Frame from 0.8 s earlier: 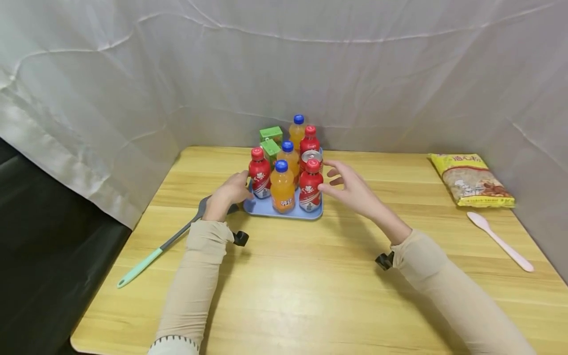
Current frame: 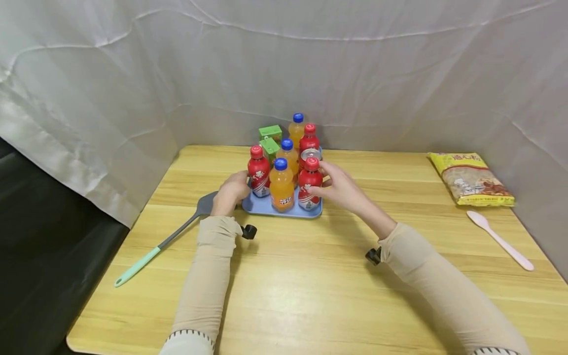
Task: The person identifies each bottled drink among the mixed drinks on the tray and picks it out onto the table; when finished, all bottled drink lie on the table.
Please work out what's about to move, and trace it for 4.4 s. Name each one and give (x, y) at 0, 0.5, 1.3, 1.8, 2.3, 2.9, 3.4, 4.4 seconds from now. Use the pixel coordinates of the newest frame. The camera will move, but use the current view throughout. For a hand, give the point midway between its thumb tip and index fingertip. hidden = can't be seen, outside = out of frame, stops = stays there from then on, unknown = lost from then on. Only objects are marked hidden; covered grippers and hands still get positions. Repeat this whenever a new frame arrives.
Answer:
red drink bottle: (310, 184) (308, 184) (324, 166) (347, 150) (346, 144) stops
right hand: (308, 177) (306, 177) (326, 155) (348, 136) (347, 132) (346, 132) (348, 128) (357, 118)

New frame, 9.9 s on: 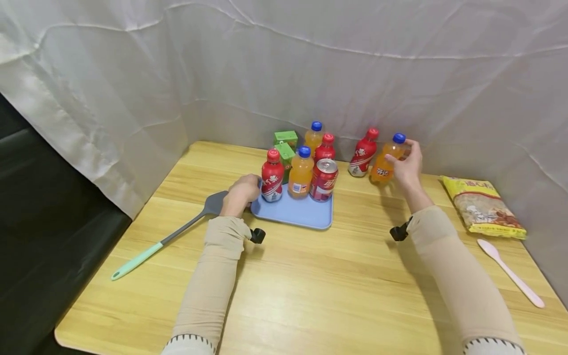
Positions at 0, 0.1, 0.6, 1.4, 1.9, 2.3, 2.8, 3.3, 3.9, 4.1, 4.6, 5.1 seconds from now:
orange soda bottle with blue cap: (301, 174) (301, 174) (301, 174) (301, 174) (301, 174) (301, 174) (301, 174) (300, 176) (303, 170) (310, 170) (327, 174) (363, 170)
right hand: (395, 147) (395, 147) (397, 145) (402, 141) (368, 133) (321, 153) (305, 164) (303, 166) (304, 159) (310, 156) (326, 158) (362, 154)

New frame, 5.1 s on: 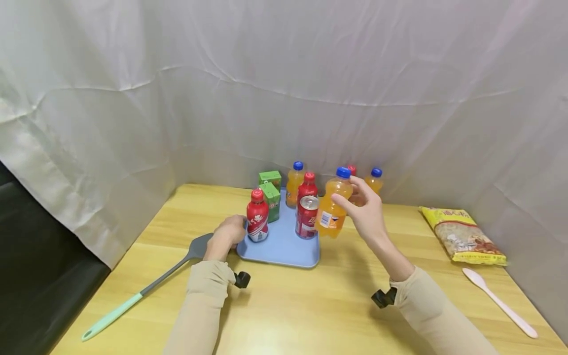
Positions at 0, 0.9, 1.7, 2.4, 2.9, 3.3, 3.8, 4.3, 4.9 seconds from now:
orange soda bottle with blue cap: (335, 203) (386, 207) (395, 199) (398, 197) (398, 192) stops
right hand: (339, 186) (391, 190) (402, 185) (405, 186) (406, 175) (377, 164) (331, 165) (311, 175) (307, 186)

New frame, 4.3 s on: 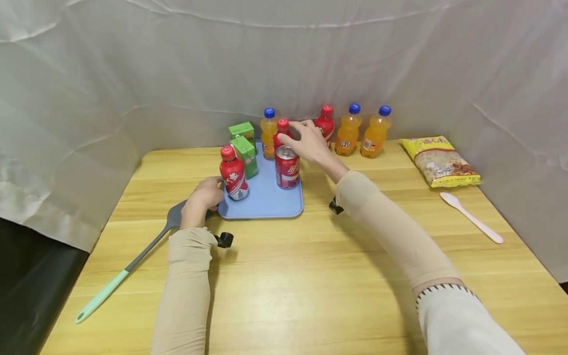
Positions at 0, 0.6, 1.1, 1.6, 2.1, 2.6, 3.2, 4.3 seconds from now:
red drink bottle: (282, 137) (283, 138) (283, 136) (292, 125) (315, 126) (330, 139) (332, 150) (341, 149)
right hand: (285, 128) (283, 141) (285, 134) (293, 116) (316, 110) (330, 125) (334, 136) (345, 127)

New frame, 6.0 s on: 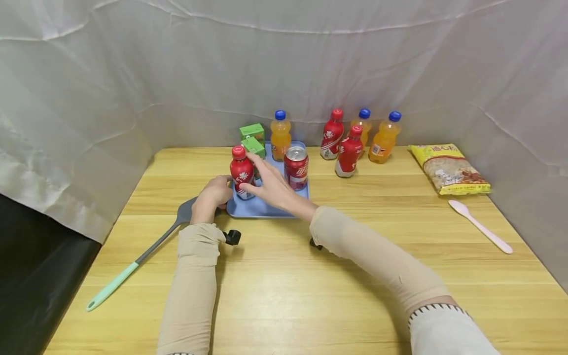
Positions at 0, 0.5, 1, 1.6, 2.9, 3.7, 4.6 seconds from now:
red drink bottle: (241, 173) (242, 173) (241, 175) (239, 175) (308, 159) (370, 146) (376, 151)
right hand: (244, 169) (240, 167) (238, 168) (238, 168) (310, 149) (374, 132) (379, 141)

